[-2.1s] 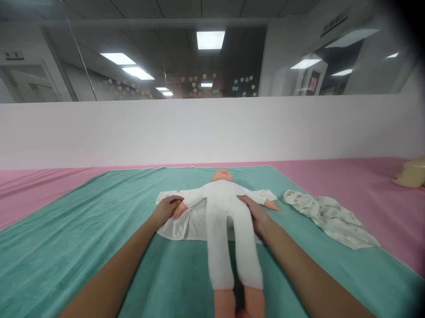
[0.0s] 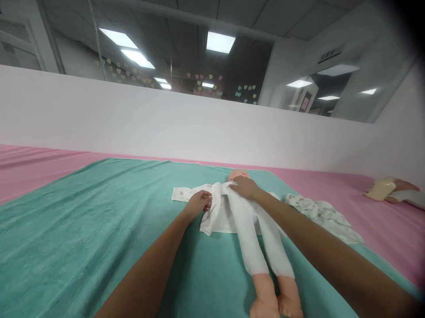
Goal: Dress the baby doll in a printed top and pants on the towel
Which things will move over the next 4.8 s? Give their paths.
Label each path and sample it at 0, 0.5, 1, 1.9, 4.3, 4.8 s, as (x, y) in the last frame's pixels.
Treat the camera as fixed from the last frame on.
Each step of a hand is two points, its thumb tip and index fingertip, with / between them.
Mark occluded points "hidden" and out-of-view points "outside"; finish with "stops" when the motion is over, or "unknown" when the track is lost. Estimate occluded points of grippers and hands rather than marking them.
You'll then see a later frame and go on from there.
baby doll: (247, 208) (250, 205) (245, 208) (238, 215) (239, 214) (245, 212)
printed baby top: (219, 210) (219, 207) (214, 202) (225, 195) (228, 206) (237, 204)
left hand: (213, 198)/(212, 197) (220, 202)/(213, 197) (213, 197)/(212, 200) (245, 203)/(246, 196) (218, 191)/(218, 193) (245, 195)/(241, 189)
right hand: (229, 187)/(231, 184) (261, 194)/(256, 199) (254, 202)/(252, 195) (248, 206)/(244, 199) (252, 201)/(244, 201) (255, 208)/(249, 207)

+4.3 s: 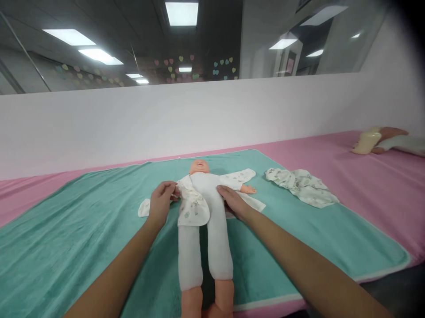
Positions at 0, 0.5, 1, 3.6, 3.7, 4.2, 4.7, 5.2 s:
baby doll: (205, 205) (210, 201) (207, 204) (201, 202) (201, 202) (202, 204) (204, 204) (214, 202)
printed baby top: (194, 199) (204, 195) (196, 189) (215, 186) (213, 188) (210, 197) (204, 193) (201, 200)
left hand: (177, 187)/(179, 189) (206, 185)/(207, 178) (244, 175)/(240, 168) (218, 173)/(215, 175) (216, 171)/(213, 173) (215, 180)/(220, 172) (199, 171)/(201, 170) (221, 177)/(217, 181)
right hand: (220, 188)/(216, 189) (229, 193)/(224, 193) (234, 191)/(231, 178) (230, 189)/(220, 176) (228, 194)/(216, 178) (222, 192)/(211, 191) (221, 201)/(209, 205) (220, 205)/(209, 208)

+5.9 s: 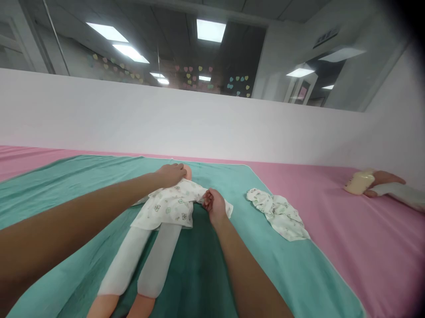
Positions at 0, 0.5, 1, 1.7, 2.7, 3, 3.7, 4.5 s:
baby doll: (167, 210) (167, 210) (167, 210) (182, 200) (181, 200) (180, 194) stops
printed baby top: (173, 202) (172, 201) (177, 193) (188, 190) (181, 188) (182, 189) (182, 185) (182, 185)
printed baby pants: (279, 213) (279, 213) (279, 213) (279, 213) (279, 213) (279, 213) (280, 214) (210, 225)
left hand: (182, 178)/(184, 177) (161, 188)/(154, 198) unknown
right hand: (210, 189)/(208, 194) (193, 195)/(193, 210) (194, 193)/(197, 195) (201, 190)/(208, 184) (190, 198)/(194, 185) (216, 191)/(220, 183) (246, 200)/(248, 196) (182, 215)/(182, 212)

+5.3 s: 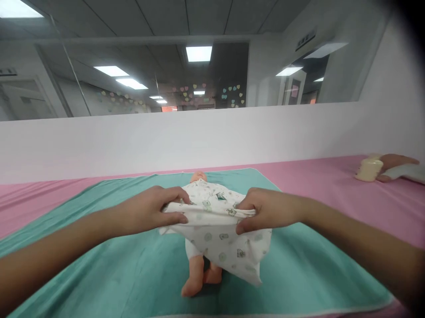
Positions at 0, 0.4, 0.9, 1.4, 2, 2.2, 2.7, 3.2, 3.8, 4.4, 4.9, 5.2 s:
printed baby pants: (219, 231) hidden hidden (193, 238) (186, 234) (186, 235) (198, 231) (192, 235) (182, 231) (180, 232) (181, 237) (182, 251)
left hand: (185, 216)/(185, 208) (163, 218)/(146, 206) (198, 221)/(199, 217) unknown
right hand: (241, 230)/(256, 227) (230, 209)/(230, 211) (192, 215)/(191, 227) (206, 223)/(197, 219) (200, 237)/(191, 233) (205, 214)/(197, 215) (207, 217)/(207, 210) (209, 208)/(203, 203) (209, 211)/(199, 211) (198, 226)/(197, 230) (205, 231)/(194, 218) (202, 255)/(204, 226)

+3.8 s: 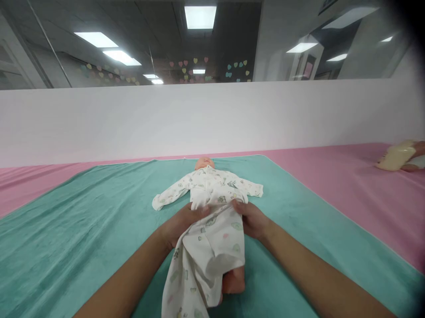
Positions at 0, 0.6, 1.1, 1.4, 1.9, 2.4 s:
baby doll: (211, 198) (211, 198) (211, 198) (211, 198) (211, 198) (201, 214)
printed baby pants: (207, 247) (202, 249) (205, 257) (213, 269) (216, 287) (207, 309)
left hand: (214, 209)/(225, 209) (206, 205)/(223, 208) (219, 237)/(230, 231) (226, 247)/(239, 238) (237, 273)/(251, 262) unknown
right hand: (231, 206)/(214, 204) (217, 225)/(214, 229) (232, 236)/(209, 215) (229, 269)/(223, 225) (260, 254)/(248, 239) (226, 296)/(224, 252)

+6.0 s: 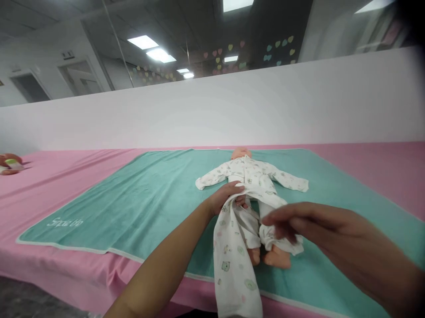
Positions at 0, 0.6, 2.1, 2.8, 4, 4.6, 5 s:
printed baby pants: (244, 230) (245, 229) (260, 224) (257, 233) (257, 232) (258, 228) (260, 226)
left hand: (247, 189)/(244, 194) (243, 184)/(246, 195) (257, 194)/(256, 198) (258, 208)/(257, 204) (255, 184)/(255, 191) (254, 182)/(263, 188) (262, 192)/(266, 193)
right hand: (288, 221)/(274, 220) (258, 192)/(253, 186) (273, 182)/(278, 185) (264, 209)/(261, 210) (260, 213)/(248, 202) (263, 211)/(249, 198) (268, 191)/(256, 184)

